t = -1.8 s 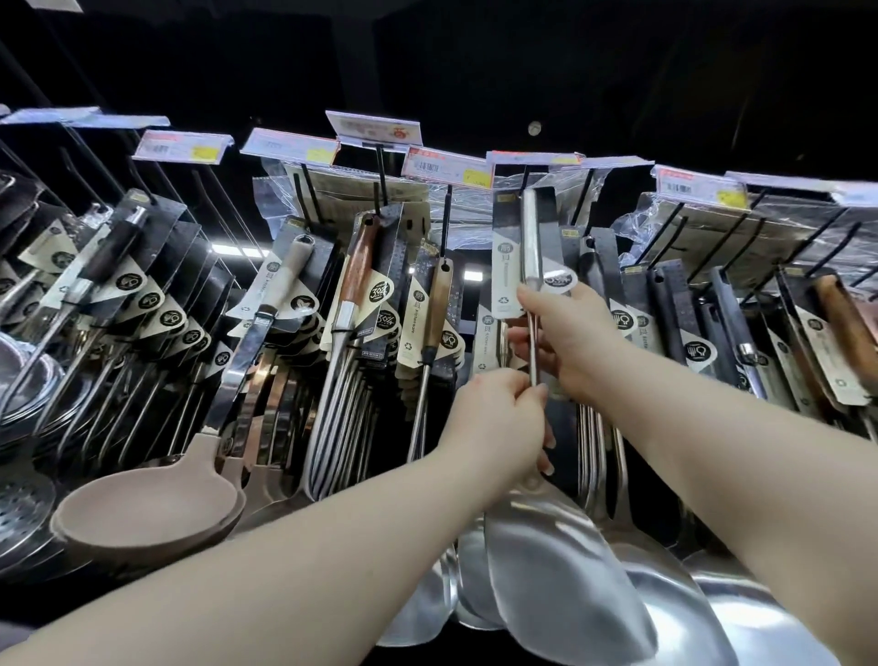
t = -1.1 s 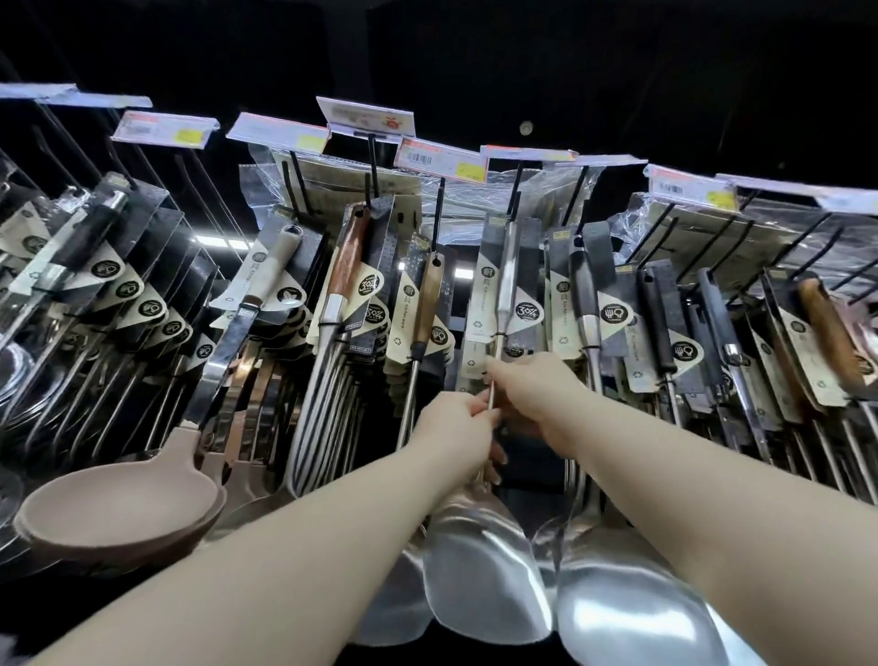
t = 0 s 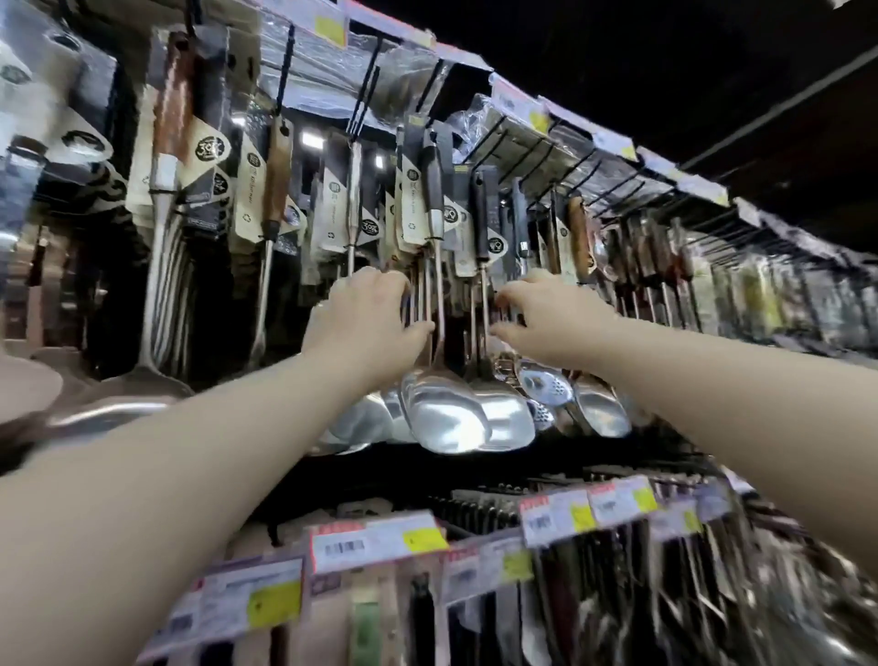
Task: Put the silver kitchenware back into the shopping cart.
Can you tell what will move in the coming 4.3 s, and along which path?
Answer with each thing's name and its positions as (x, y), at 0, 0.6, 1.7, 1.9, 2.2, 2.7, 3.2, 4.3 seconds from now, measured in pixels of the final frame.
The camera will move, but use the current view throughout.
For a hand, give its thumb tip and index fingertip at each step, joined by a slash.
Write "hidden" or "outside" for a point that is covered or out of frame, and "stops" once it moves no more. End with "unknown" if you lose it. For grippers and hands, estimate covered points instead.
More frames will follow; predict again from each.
left hand: (432, 313)/(400, 280) outside outside outside outside outside outside outside
right hand: (484, 321)/(492, 292) outside outside outside outside outside outside outside

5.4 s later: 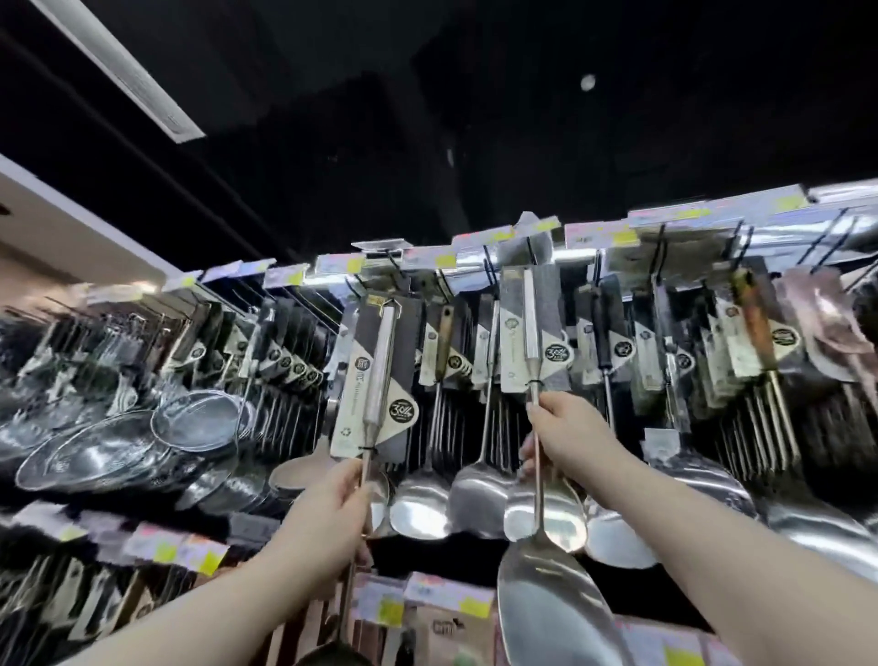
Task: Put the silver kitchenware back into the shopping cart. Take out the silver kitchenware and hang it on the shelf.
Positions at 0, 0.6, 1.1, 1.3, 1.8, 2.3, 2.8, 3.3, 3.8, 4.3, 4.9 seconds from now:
silver steel spatula with card label: (536, 453) (452, 393) (469, 404) (475, 414) (466, 426) hidden hidden hidden hidden hidden hidden
silver steel spatula with card label: (361, 497) (387, 438) (389, 444) (390, 438) (415, 437) (477, 419) (472, 392) (470, 414) (480, 412) (458, 412) hidden
left hand: (369, 477)/(386, 479) (389, 424)/(396, 432) (393, 423)/(401, 431) (395, 416)/(402, 424) (423, 409)/(432, 413) (482, 409)/(486, 409) (471, 388)/(480, 376) (474, 417)/(480, 411) (441, 437)/(440, 434) (503, 468)/(496, 444) unknown
right hand: (530, 404)/(518, 419) (461, 352)/(452, 360) (479, 365)/(470, 366) (482, 381)/(476, 388) (438, 348)/(447, 371) (470, 348)/(478, 350) (467, 327)/(473, 331) (464, 372)/(477, 390) (469, 381)/(489, 397) (552, 485)/(576, 477) unknown

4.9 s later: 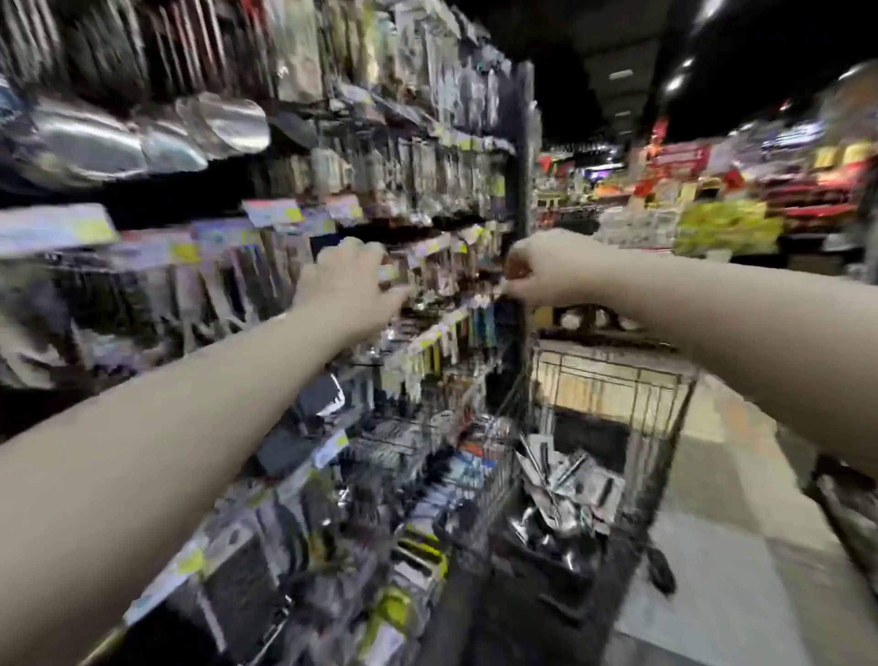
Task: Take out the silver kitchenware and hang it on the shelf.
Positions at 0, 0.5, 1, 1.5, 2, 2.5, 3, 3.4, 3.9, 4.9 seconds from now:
silver steel spatula with card label: hidden (551, 487) (551, 487) (551, 487) (551, 496) (565, 465) (550, 388) (515, 375) (462, 425) outside
silver steel spatula with card label: hidden (538, 504) (538, 504) (538, 504) (541, 506) (550, 480) (519, 407) (481, 389) (428, 476) hidden
left hand: (412, 284)/(375, 269) (552, 414)/(524, 404) (524, 445)/(510, 441) (536, 487)/(529, 487) (545, 503)/(542, 506) (553, 478)/(553, 484) (519, 410)/(524, 411) (480, 394)/(488, 394) (432, 472)/(425, 449) unknown
right hand: (497, 285)/(510, 274) (624, 412)/(632, 415) (594, 444)/(594, 450) (573, 484)/(570, 487) (547, 499)/(550, 507) (565, 472)/(563, 477) (548, 394)/(548, 396) (514, 379)/(505, 365) (479, 443)/(451, 402) unknown

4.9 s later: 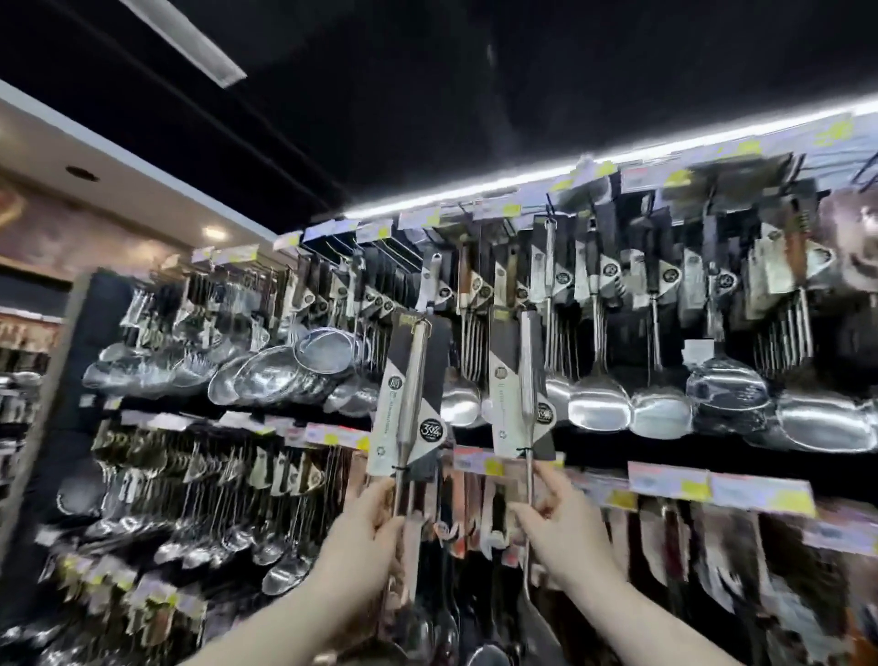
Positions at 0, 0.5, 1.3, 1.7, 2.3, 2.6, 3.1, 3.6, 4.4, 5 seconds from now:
silver steel spatula with card label: (530, 501) (511, 387) (486, 350) (539, 328) (578, 318) (557, 316) (557, 310) (550, 311) (546, 331) (548, 345)
silver steel spatula with card label: (397, 511) (401, 400) (380, 362) (404, 357) (429, 348) (450, 346) (461, 352) (460, 350) (460, 347) (502, 337)
left hand: (399, 508)/(399, 470) (402, 401)/(404, 379) (385, 358)/(390, 340) (410, 345)/(414, 328) (436, 333)/(439, 316) (456, 335)/(461, 318) (469, 340)/(474, 323) (468, 338)/(474, 321) (469, 333)/(476, 316) (525, 317)/(535, 315)
right hand: (511, 499)/(521, 459) (499, 379)/(515, 348) (471, 339)/(488, 316) (525, 318)/(532, 304) (560, 299)/(577, 282) (546, 300)/(550, 289) (544, 295)/(556, 281) (550, 296)/(546, 300) (536, 318)/(546, 319) (512, 301)/(519, 302)

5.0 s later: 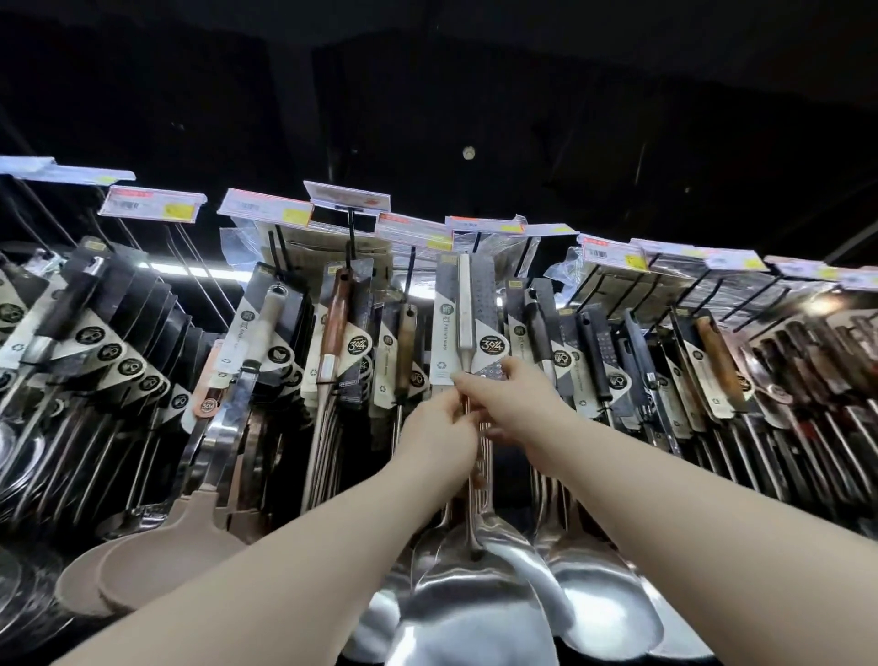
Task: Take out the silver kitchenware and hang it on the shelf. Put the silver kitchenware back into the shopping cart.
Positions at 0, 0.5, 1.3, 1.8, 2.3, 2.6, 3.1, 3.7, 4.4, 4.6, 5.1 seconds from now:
silver steel spatula with card label: (469, 442) (492, 419) (473, 443) (490, 424) stops
left hand: (472, 409)/(496, 407) (495, 384)/(512, 383) (471, 425)/(496, 418) (504, 474)/(467, 407) outside unknown
right hand: (451, 375)/(466, 378) (472, 351)/(482, 361) (480, 424)/(482, 402) (572, 488)/(576, 449) unknown

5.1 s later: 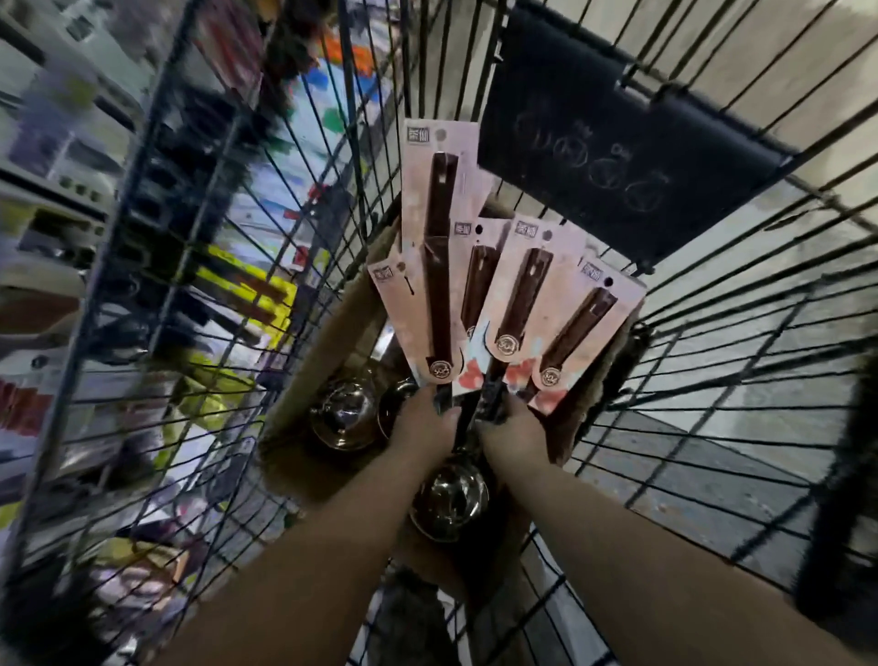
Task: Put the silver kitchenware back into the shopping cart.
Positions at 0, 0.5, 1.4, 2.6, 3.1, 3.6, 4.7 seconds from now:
brown-handled ladle on pink card: (443, 394) (435, 397) (397, 364) hidden hidden hidden hidden
brown-handled ladle on pink card: (491, 391) (468, 385) (484, 339) hidden hidden hidden hidden
left hand: (461, 405)/(449, 387) (443, 394)/(445, 397) (405, 362)/(413, 354) unknown
right hand: (473, 414)/(483, 400) (474, 407)/(488, 401) (469, 354)/(471, 317) unknown

